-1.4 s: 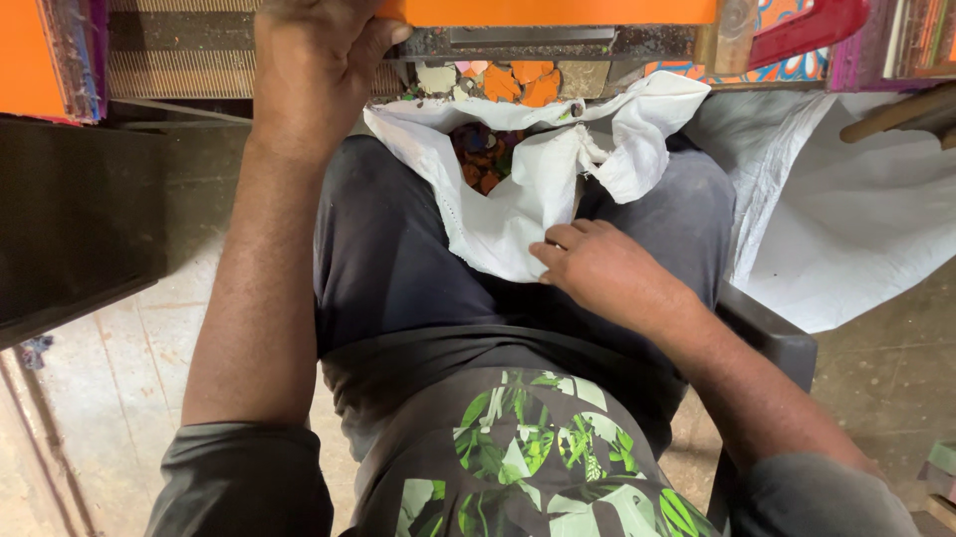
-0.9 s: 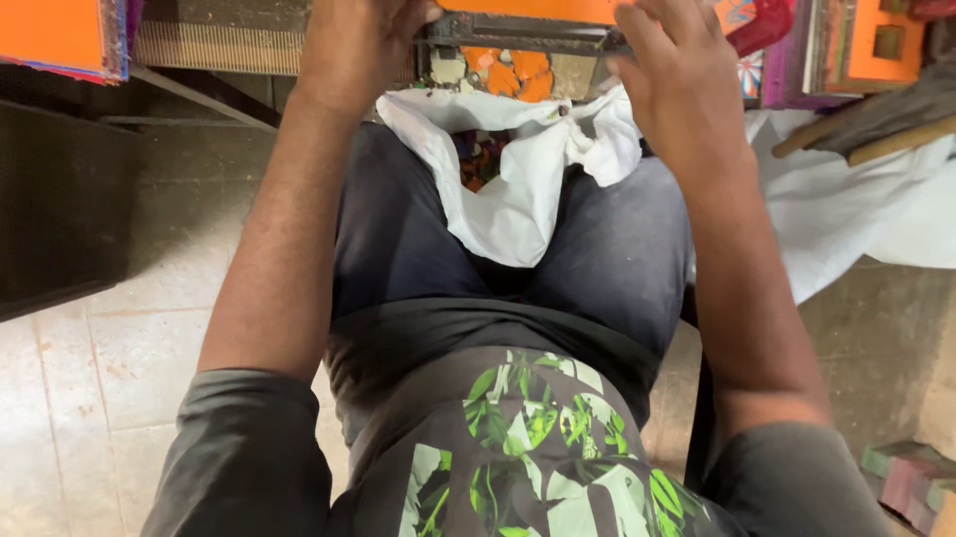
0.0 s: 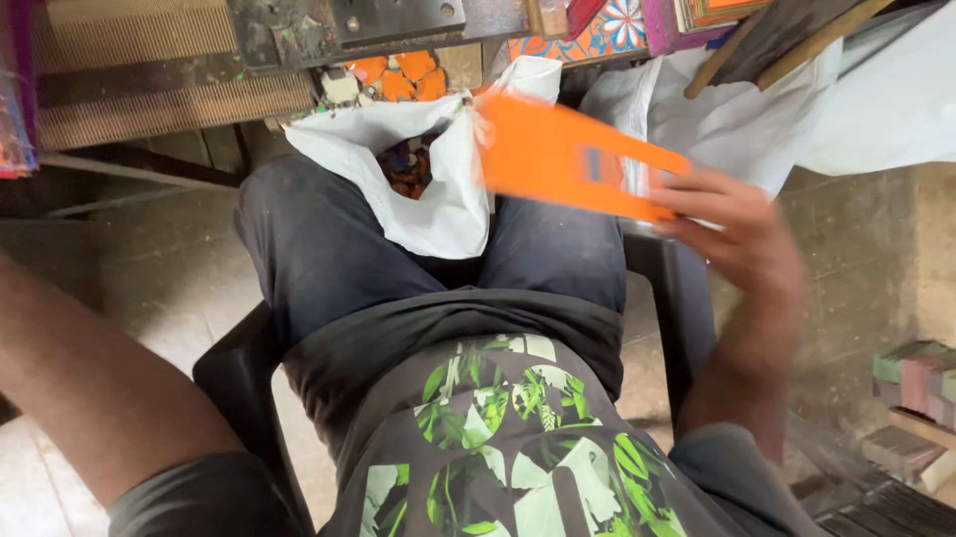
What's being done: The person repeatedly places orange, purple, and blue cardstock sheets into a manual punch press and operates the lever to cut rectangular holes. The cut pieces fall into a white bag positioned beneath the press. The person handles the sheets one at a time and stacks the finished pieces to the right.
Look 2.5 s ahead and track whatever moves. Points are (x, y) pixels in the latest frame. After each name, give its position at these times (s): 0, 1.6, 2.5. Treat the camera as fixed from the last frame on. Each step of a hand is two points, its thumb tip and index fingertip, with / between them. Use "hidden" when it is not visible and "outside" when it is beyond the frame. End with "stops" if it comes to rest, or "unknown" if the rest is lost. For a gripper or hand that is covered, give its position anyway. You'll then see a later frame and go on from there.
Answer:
orange cardstock sheet: (575, 161) (734, 11) (766, 7)
orange cardstock sheet: hidden (15, 157) (439, 51)
left hand: (125, 129)/(108, 93) (174, 283)/(62, 203) (342, 105)/(309, 64)
right hand: (661, 225)/(652, 190) (697, 20)/(716, 22) (530, 91)/(531, 53)

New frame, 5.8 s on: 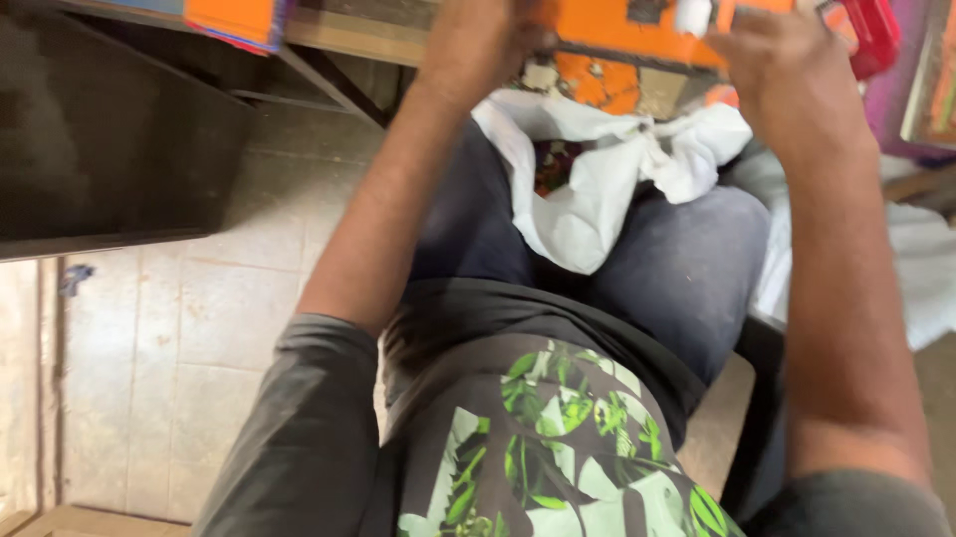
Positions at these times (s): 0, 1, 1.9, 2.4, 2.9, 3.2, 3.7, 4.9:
orange cardstock sheet: (642, 25) (837, 84) (934, 80) outside stops
orange cardstock sheet: (230, 18) outside (387, 77) (693, 73) (682, 30) (662, 11) outside (660, 6)
left hand: (543, 39)/(531, 21) (235, 20)/(237, 27) (317, 208)/(276, 164) (506, 137)/(500, 74) (517, 80)/(516, 30) (512, 35)/(508, 18) (533, 4)/outside (528, 4)/outside
right hand: (744, 62)/(727, 51) (789, 116)/(804, 119) (767, 81)/(784, 81) (707, 146)/(724, 106) (709, 105)/(717, 80) (725, 64)/(725, 44) (665, 116)/(661, 99) (707, 50)/(728, 33)

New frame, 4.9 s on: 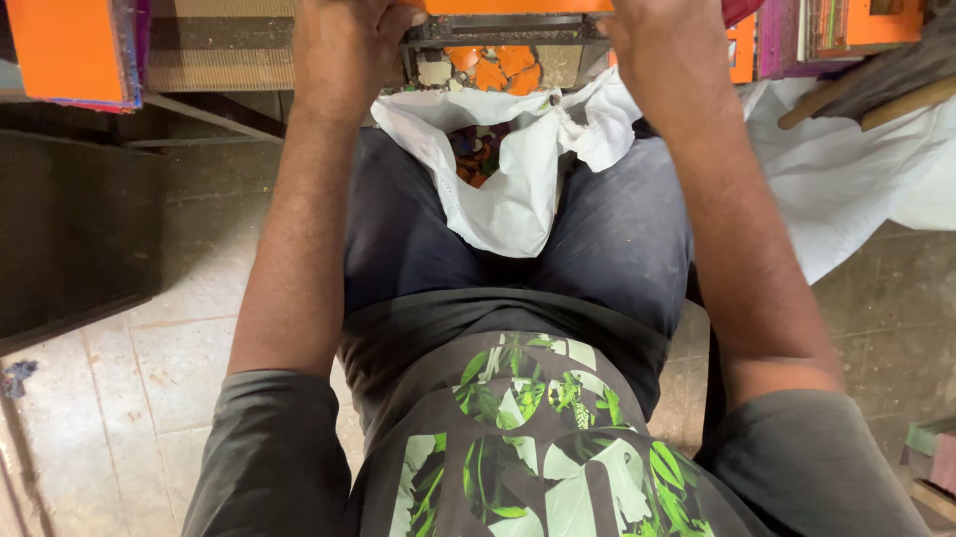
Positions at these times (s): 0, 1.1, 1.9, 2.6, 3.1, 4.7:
orange cardstock sheet: (515, 7) (514, 8) (791, 129) (687, 46) hidden (900, 45)
orange cardstock sheet: (67, 49) (67, 49) (100, 69) (102, 42) (471, 131) (520, 17)
left hand: (415, 9)/outside (427, 14)/outside (116, 80)/(124, 85) (123, 118)/(75, 116) (377, 208)/(352, 131) (418, 27)/outside
right hand: (605, 29)/(622, 10) (637, 9)/(625, 2) (782, 237)/(797, 208) (693, 46)/(700, 37) (631, 148)/(651, 108) (613, 38)/(615, 17)

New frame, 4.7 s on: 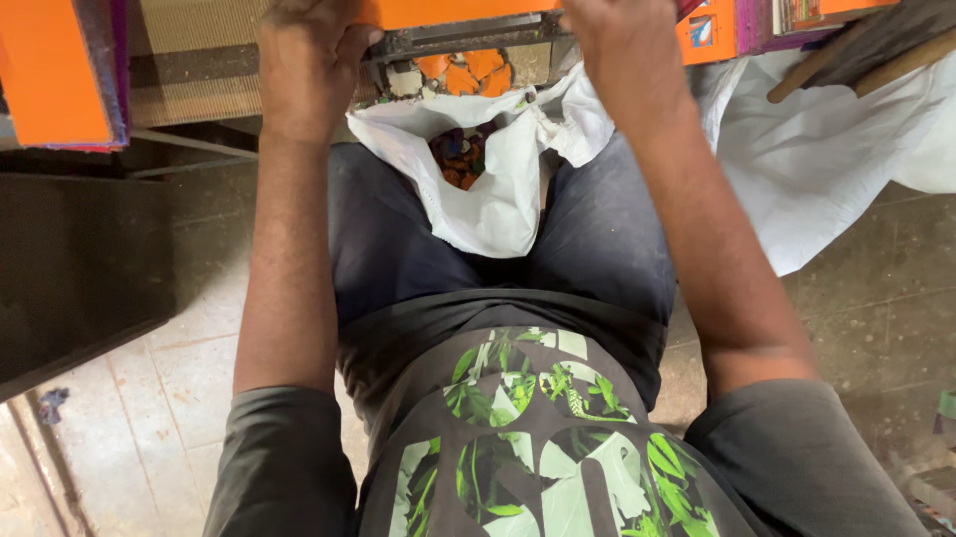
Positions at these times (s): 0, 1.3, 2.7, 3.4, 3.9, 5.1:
orange cardstock sheet: (460, 12) (408, 18) (463, 41) (704, 61) hidden (851, 12)
orange cardstock sheet: (52, 72) (52, 72) (52, 72) (79, 86) (283, 139) (476, 51)
left hand: (371, 31)/(357, 5) (367, 21)/(356, 16) (376, 79)/(369, 62) (100, 117)/(107, 128) (224, 279)/(167, 254) (377, 104)/(356, 70)
right hand: (567, 25)/(565, 4) (528, 126)/(528, 88) (586, 45)/(562, 34) (703, 112)/(715, 102) unknown

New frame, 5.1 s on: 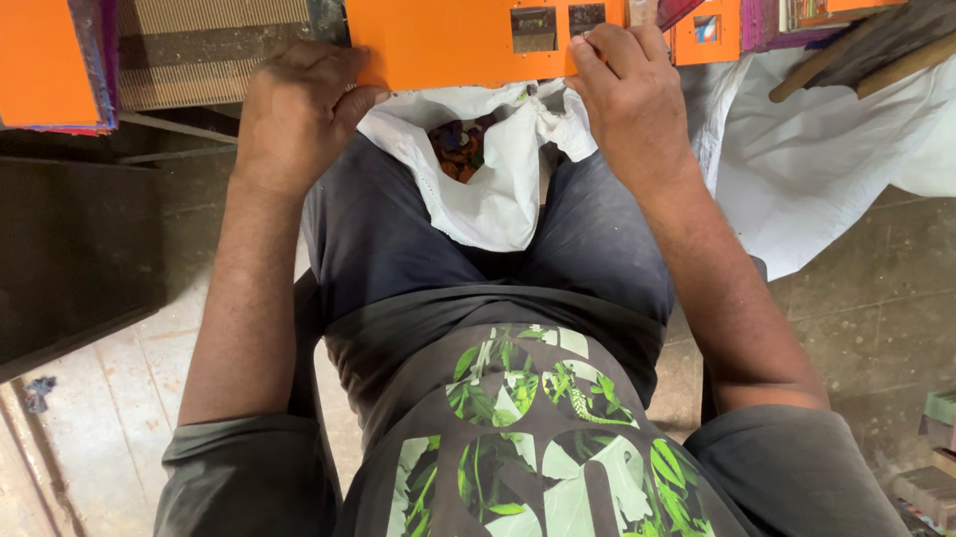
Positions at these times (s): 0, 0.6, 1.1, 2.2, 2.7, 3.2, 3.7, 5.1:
orange cardstock sheet: (481, 42) (465, 34) (473, 14) (472, 13) (469, 14) (468, 14) (472, 24) (691, 13)
orange cardstock sheet: (45, 63) (45, 63) (45, 63) (45, 63) (45, 63) (45, 63) (45, 63) (219, 105)
left hand: (378, 95)/(357, 59) (369, 68)/(356, 42) (380, 28)/(366, 7) (379, 25)/(367, 11) (379, 24)/(364, 10) (377, 23)/(359, 13) (379, 37)/(362, 29) (200, 241)/(137, 213)
right hand: (575, 84)/(579, 45) (597, 51)/(580, 22) (581, 30)/(575, 3) (560, 23)/(568, 11) (599, 8)/(598, 15) unknown

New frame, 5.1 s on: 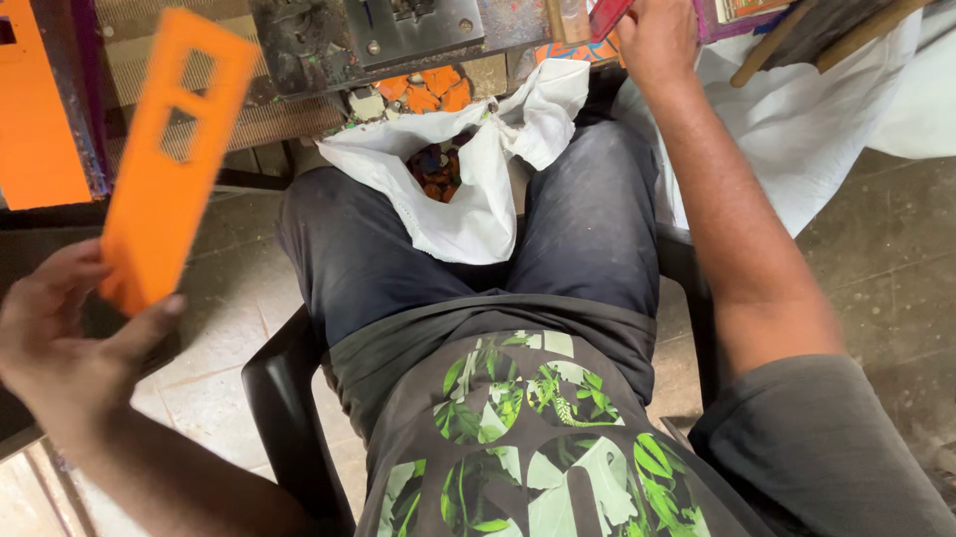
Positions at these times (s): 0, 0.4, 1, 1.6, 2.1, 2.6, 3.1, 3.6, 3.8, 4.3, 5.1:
orange cardstock sheet: (633, 15) outside outside outside outside hidden hidden hidden hidden hidden hidden
orange cardstock sheet: (175, 161) (402, 155) (428, 69) (412, 58) (412, 30) (392, 2) (398, 8) (406, 25) (404, 26) (386, 37) (561, 203)
left hand: (171, 290)/(107, 270) (332, 241)/(286, 193) (359, 133)/(325, 94) (333, 121)/(313, 74) (326, 64)/(313, 27) (301, 66)/(299, 28) (301, 58)/(301, 25) (321, 57)/(310, 23) (324, 54)/(312, 24) (324, 54)/(308, 41) (176, 166)/(121, 140)
right hand: (627, 14)/(638, 4) outside/(718, 9) (532, 84)/(515, 59) (533, 67)/(513, 42) (536, 23)/(524, 12) (535, 27)/outside (541, 27)/outside (532, 22)/(527, 14) (535, 21)/(528, 13) (544, 25)/(533, 18) (664, 236)/(661, 210)

